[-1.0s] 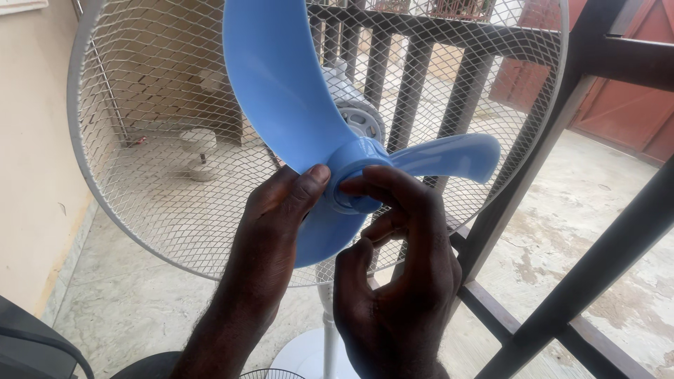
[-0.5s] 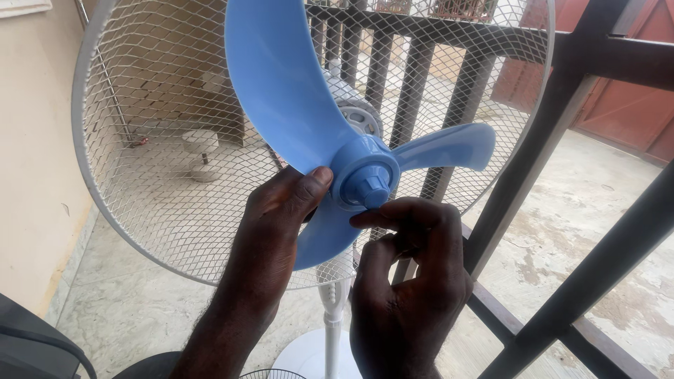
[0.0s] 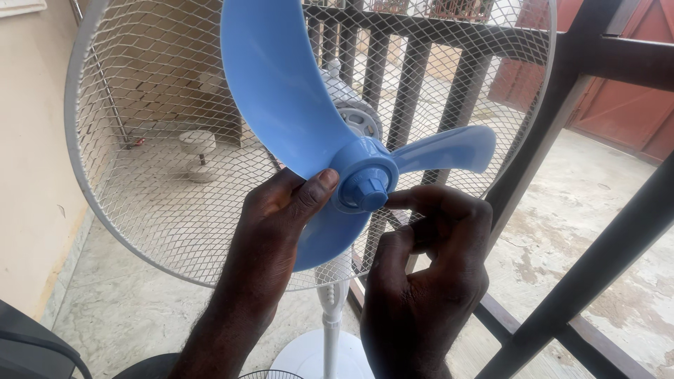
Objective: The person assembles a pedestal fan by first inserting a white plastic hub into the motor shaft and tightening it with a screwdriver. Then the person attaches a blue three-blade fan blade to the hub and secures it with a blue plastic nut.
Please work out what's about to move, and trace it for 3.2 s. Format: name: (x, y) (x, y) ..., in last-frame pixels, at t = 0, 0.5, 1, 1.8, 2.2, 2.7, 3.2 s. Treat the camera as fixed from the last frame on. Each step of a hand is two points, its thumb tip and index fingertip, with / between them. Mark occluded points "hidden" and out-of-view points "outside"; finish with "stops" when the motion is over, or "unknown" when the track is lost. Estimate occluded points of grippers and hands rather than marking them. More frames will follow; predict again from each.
left hand: (325, 171)/(342, 185) (336, 182)/(340, 182) stops
right hand: (405, 233)/(423, 197) (376, 223)/(405, 198) (353, 212)/(378, 201) (349, 212)/(380, 198) (347, 205)/(385, 194) (345, 208)/(370, 195) (359, 194)/(386, 187)

